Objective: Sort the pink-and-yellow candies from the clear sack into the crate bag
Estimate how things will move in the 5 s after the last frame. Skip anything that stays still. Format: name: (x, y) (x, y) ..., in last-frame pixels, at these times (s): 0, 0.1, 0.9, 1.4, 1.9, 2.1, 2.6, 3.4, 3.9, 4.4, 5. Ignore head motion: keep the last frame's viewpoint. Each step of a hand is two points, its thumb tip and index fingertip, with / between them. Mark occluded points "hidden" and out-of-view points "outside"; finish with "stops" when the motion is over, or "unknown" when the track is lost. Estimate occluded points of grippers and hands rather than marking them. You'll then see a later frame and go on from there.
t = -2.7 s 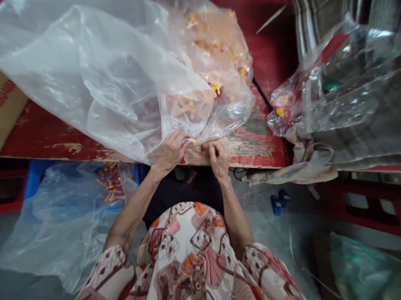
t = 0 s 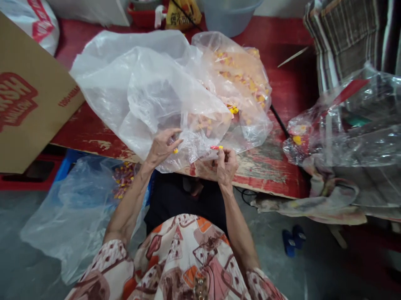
pink-and-yellow candy: (175, 151) (180, 159) (190, 163) (196, 166) (199, 162) (201, 161) (205, 157) hidden hidden hidden hidden
pink-and-yellow candy: (217, 148) (213, 146) (205, 158) (207, 154) (212, 153) (210, 150) (204, 141) (204, 155) hidden hidden hidden
pink-and-yellow candy: hidden hidden hidden hidden hidden hidden hidden (231, 146) (230, 148) (229, 148) (221, 152)
left hand: (180, 140)/(181, 132) (190, 150)/(193, 142) (206, 158)/(203, 156) (208, 155)/(206, 152) (212, 156)/(211, 154) (212, 151)/(211, 149) (206, 142)/(202, 140) (205, 158)/(203, 154) (125, 180)/(128, 176) (177, 134)/(182, 132) (166, 138)/(165, 127)
right hand: (221, 148)/(218, 152) (218, 147)/(215, 151) (230, 159)/(222, 157) (227, 161)/(220, 157) (234, 150)/(229, 147) (234, 124)/(230, 116) (234, 119)/(232, 119) (232, 147)/(232, 146) (231, 150)/(233, 149) (232, 149)/(234, 149) (221, 150)/(222, 149)

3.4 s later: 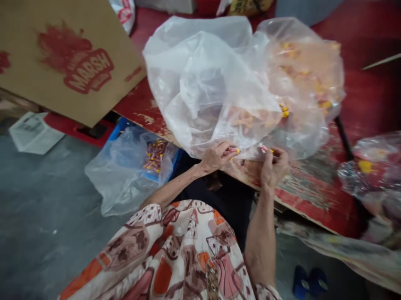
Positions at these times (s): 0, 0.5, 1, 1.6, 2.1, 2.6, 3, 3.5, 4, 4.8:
pink-and-yellow candy: (267, 150) (266, 151) (264, 151) (254, 152) (258, 154) (238, 151) (239, 159) (243, 157) (247, 154) hidden
left hand: (236, 153)/(233, 149) (156, 154)/(158, 151) (211, 124)/(216, 123) (199, 126)/(202, 115) (200, 119)/(202, 115) (237, 145)/(235, 142) (237, 158)/(234, 158) (249, 162)/(246, 162) (254, 147)/(244, 150) (233, 154)/(237, 154)
right hand: (269, 151)/(268, 151) (266, 153)/(269, 153) (268, 152)/(270, 153) (256, 149)/(255, 150) (260, 151)/(256, 151) (246, 152)/(242, 156) (266, 166)/(259, 166) (269, 170)/(268, 162) (276, 112)/(276, 110) unknown

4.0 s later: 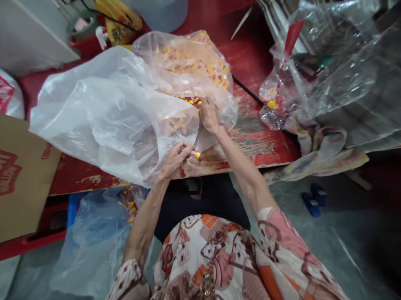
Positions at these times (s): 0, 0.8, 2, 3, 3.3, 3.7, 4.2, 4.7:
pink-and-yellow candy: (195, 154) hidden (175, 157) (188, 166) (193, 168) (197, 162) hidden hidden
pink-and-yellow candy: hidden hidden (193, 142) (191, 154) (194, 155) (197, 156) hidden hidden
left hand: (195, 145)/(192, 152) (186, 160)/(190, 157) (172, 142)/(168, 139) (191, 153)/(190, 151) (196, 155)/(195, 153) (196, 156)/(197, 153) (200, 153)/(200, 157) (199, 148)/(202, 152)

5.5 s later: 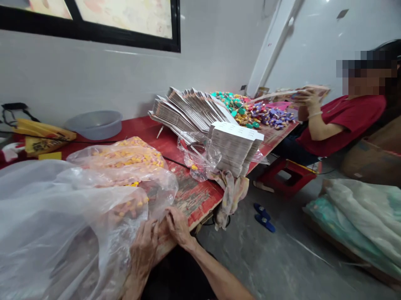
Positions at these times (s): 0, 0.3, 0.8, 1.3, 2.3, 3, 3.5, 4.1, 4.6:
pink-and-yellow candy: hidden hidden hidden hidden hidden (166, 210) (165, 220) (148, 246) (149, 241)
left hand: (153, 228)/(161, 223) (146, 223)/(150, 221) (151, 227)/(153, 227) (154, 227)/(156, 221) (145, 233)/(149, 230) (155, 227)/(157, 226) (160, 233)/(163, 228) (132, 255)/(134, 252) (132, 255)/(132, 249)

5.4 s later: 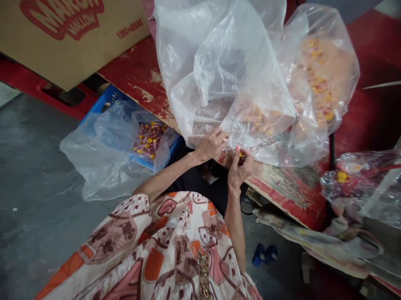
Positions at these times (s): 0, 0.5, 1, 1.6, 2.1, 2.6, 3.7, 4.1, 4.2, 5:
pink-and-yellow candy: (239, 152) (236, 152) (232, 148) (231, 147) (237, 149) (233, 148) (233, 149) (236, 151) (237, 149) (243, 157)
left hand: (226, 139)/(228, 138) (228, 144)/(228, 142) (186, 135)/(188, 135) (159, 141)/(161, 134) (202, 108)/(204, 104) (193, 102)/(196, 101) (204, 115)/(208, 110) (224, 119)/(222, 105) (229, 124)/(225, 113) (235, 156)/(237, 157)
right hand: (239, 151)/(238, 150) (236, 151)/(237, 148) (231, 148)/(232, 146) (231, 148)/(233, 145) (236, 148)/(240, 146) (233, 148)/(231, 147) (238, 151)/(233, 147) (238, 150)/(233, 149) (238, 149)/(236, 148) (256, 164)/(251, 158)

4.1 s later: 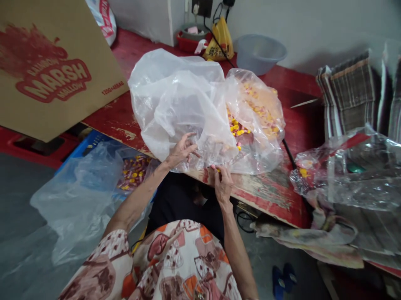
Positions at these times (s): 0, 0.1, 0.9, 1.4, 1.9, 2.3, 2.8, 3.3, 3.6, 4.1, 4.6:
pink-and-yellow candy: (216, 168) (216, 166) (224, 173) (225, 170) hidden hidden hidden hidden hidden hidden (201, 160)
pink-and-yellow candy: hidden hidden hidden hidden hidden hidden (244, 159) (229, 170) (229, 169) (228, 169) (226, 166)
left hand: (198, 144)/(195, 133) (203, 147)/(199, 139) (217, 173)/(219, 174) (224, 170)/(222, 168) (221, 171)/(220, 169) (224, 175)/(225, 176) (223, 175)/(228, 176) (221, 172)/(227, 171) (218, 171)/(223, 170) (198, 135)/(197, 130) (206, 148)/(201, 144)
right hand: (217, 168)/(214, 167) (217, 167)/(216, 166) (236, 177)/(230, 172) (239, 173)/(236, 168) (238, 147)/(234, 146) (237, 144)/(240, 139) (244, 160)/(243, 158) (230, 170)/(227, 168) (230, 170)/(227, 168) (230, 171)/(228, 168) (228, 167)/(225, 165)

